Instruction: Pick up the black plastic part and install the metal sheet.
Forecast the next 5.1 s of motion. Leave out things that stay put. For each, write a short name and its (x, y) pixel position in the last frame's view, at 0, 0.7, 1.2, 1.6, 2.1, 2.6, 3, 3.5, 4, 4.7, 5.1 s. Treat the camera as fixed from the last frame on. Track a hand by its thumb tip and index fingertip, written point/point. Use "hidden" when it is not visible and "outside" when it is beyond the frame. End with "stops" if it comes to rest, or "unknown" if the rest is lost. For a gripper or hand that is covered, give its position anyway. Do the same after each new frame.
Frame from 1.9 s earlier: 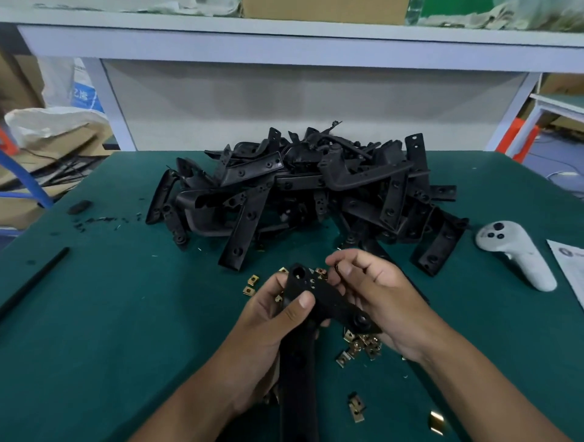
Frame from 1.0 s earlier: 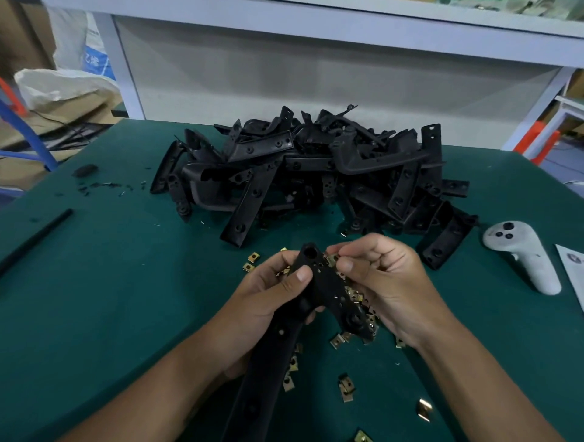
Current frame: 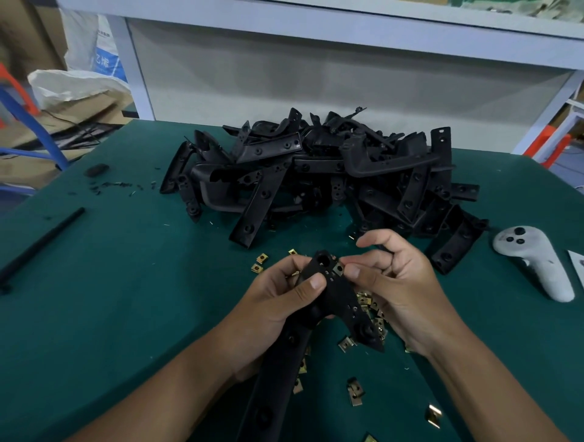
black L-shaped plastic handle: (294, 335) (295, 334) (302, 328) (295, 325) (296, 325) (294, 326) (294, 331) (293, 328) (293, 330) (296, 322) (380, 360)
small brass metal clip: (339, 269) (334, 268) (334, 267) (307, 260) (305, 256) (301, 256) (304, 258) (306, 257) (307, 258) (295, 250) (373, 282)
small brass metal clip: hidden hidden hidden hidden (359, 250) (349, 265) (342, 271) (341, 273) (336, 280) (330, 266) (419, 298)
left hand: (324, 276)/(328, 277) (325, 278)/(323, 277) (329, 270)/(322, 274) (328, 279)/(320, 271) (333, 283)/(326, 273) (334, 297)/(310, 270) (333, 299)/(312, 272) (331, 297)/(307, 270) (333, 295)/(303, 270) (324, 276)/(303, 226) (389, 316)/(379, 281)
right hand: (349, 269)/(353, 242) (346, 262)/(350, 252) (352, 245)/(349, 246) (340, 284)/(338, 281) (369, 247)/(357, 236) (351, 273)/(350, 246) (351, 276)/(345, 261) (348, 271)/(339, 261) (353, 265)/(338, 247) (341, 288)/(347, 247) (431, 313)/(446, 272)

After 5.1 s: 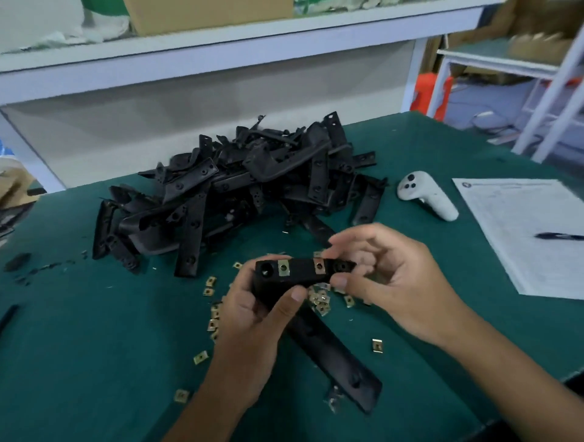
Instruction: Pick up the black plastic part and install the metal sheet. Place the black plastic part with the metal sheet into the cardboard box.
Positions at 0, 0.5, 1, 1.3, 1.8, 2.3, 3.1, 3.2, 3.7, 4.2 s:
black L-shaped plastic handle: (306, 324) outside hidden hidden hidden hidden hidden hidden hidden hidden
black L-shaped plastic handle: (192, 232) (192, 232) (192, 232) (193, 228) (184, 219) (243, 252) (257, 326) (257, 327) (261, 326) (265, 333)
small brass metal clip: (284, 268) outside hidden hidden hidden hidden hidden hidden hidden hidden
small brass metal clip: (319, 266) outside hidden hidden hidden hidden hidden hidden hidden hidden
small brass metal clip: hidden hidden hidden hidden hidden hidden hidden (284, 242) (281, 253) (275, 262)
left hand: (302, 289)/(292, 265) outside (317, 264)/(315, 256) (202, 258)/(171, 242) (194, 241)/(185, 240) (262, 282)/(257, 248) (262, 279)/(264, 278) (259, 279)/(259, 278) (261, 279)/(260, 273) (275, 287)/(266, 275)
right hand: (330, 274)/(331, 240) outside (460, 353)/(459, 326) (281, 320)/(274, 292) (277, 276)/(269, 271) (295, 233)/(282, 215) (288, 242)/(276, 233) (286, 247)/(273, 232) (285, 254)/(272, 247) (275, 260)/(272, 262)

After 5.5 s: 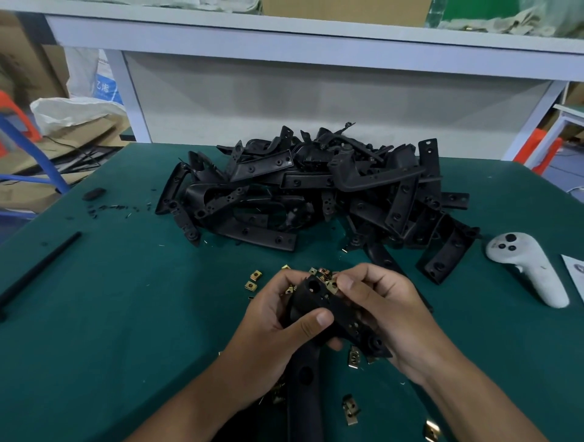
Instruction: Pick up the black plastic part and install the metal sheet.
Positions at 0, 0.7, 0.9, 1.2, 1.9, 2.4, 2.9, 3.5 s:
black L-shaped plastic handle: (306, 360) (300, 357) (301, 357) (306, 365) (295, 351) (290, 349) (295, 356) (293, 352)
small brass metal clip: (333, 286) (326, 285) (325, 285) (330, 302) (287, 275) (292, 279) (299, 286) (293, 280)
small brass metal clip: hidden hidden hidden hidden (348, 272) (352, 274) (332, 290) (331, 287)
left hand: (332, 312)/(324, 292) (325, 307)/(322, 280) (326, 305)/(322, 280) (332, 315)/(328, 292) (326, 302)/(313, 274) (333, 322)/(314, 281) (335, 325)/(316, 283) (334, 310)/(312, 283)
right hand: (337, 280)/(333, 291) (340, 279)/(324, 280) (341, 277)/(322, 279) (354, 272)/(331, 294) (355, 267)/(340, 264) (356, 260)/(345, 273) (335, 282)/(320, 278) (355, 264)/(323, 266)

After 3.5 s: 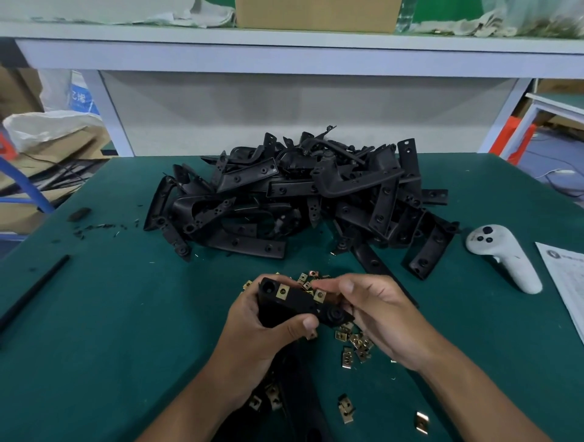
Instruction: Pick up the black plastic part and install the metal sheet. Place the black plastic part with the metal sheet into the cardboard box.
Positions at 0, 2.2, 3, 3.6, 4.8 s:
black L-shaped plastic handle: (232, 242) (232, 242) (233, 248) (312, 365) (306, 364)
small brass metal clip: hidden hidden hidden (327, 294) (315, 297)
left hand: (323, 319)/(301, 292) (353, 268)/(343, 248) (221, 226)/(223, 232) (321, 319)/(320, 316) (309, 312)/(312, 314)
right hand: (340, 273)/(311, 275) (439, 386)/(435, 363) (330, 281)/(321, 277) (331, 289)/(325, 286) (332, 288)/(312, 294)

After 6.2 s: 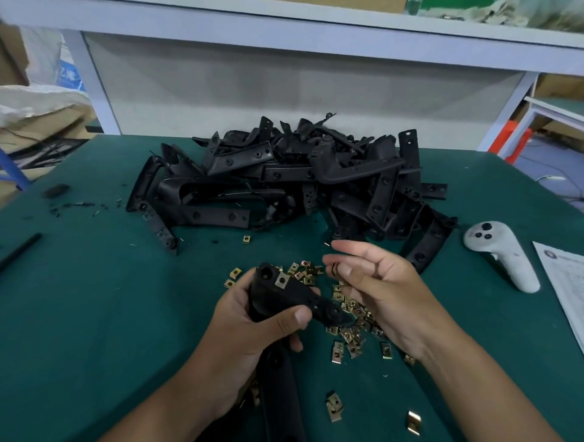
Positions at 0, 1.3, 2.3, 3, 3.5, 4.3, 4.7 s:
black L-shaped plastic handle: (276, 351) (278, 355) (277, 353) (271, 341) (404, 384) hidden hidden
small brass metal clip: (282, 280) (284, 282) (282, 280) (263, 266) (368, 300) hidden hidden
small brass metal clip: (335, 269) (325, 288) (319, 295) (299, 278) (423, 313) hidden hidden
left hand: (314, 319)/(299, 301) (318, 326)/(299, 297) (317, 320)/(299, 297) (298, 291)/(277, 274) (377, 318)/(365, 310) outside (335, 264)/(328, 291)
right hand: (338, 266)/(331, 243) (324, 285)/(321, 279) (326, 288)/(310, 283) (309, 301)/(305, 274) (448, 343)/(436, 303) outside (495, 356)/(485, 358)

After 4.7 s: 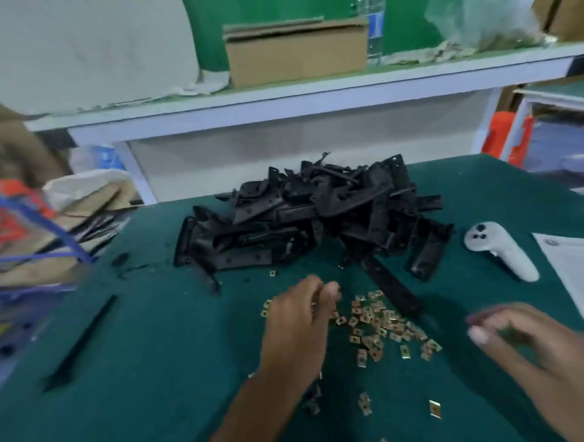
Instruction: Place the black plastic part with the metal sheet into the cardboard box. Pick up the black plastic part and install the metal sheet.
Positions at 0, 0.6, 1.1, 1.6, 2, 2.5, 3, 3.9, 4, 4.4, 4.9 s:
black L-shaped plastic handle: (345, 204) (355, 187) (361, 182) (257, 287) (294, 343) (305, 364) (318, 375) (319, 378) (319, 378) (314, 371) (315, 370)
left hand: (337, 282)/(339, 304) (247, 291)/(268, 310) (254, 290)/(271, 308) (236, 283)/(244, 276) (286, 298)/(289, 307) (306, 316)/(310, 317) (325, 331)/(317, 323) (326, 333)/(317, 321) (327, 333)/(318, 321) (320, 324)/(313, 315) (318, 325)/(309, 315)
right hand: (476, 335)/(476, 340) (330, 193)/(339, 182) (361, 205)/(349, 172) (317, 294)/(319, 263) (320, 319)/(317, 309) (327, 289)/(333, 296) (315, 303)/(318, 302) (314, 302)/(326, 315) (313, 302)/(328, 315) (315, 305)/(311, 309) (317, 296)/(316, 311)

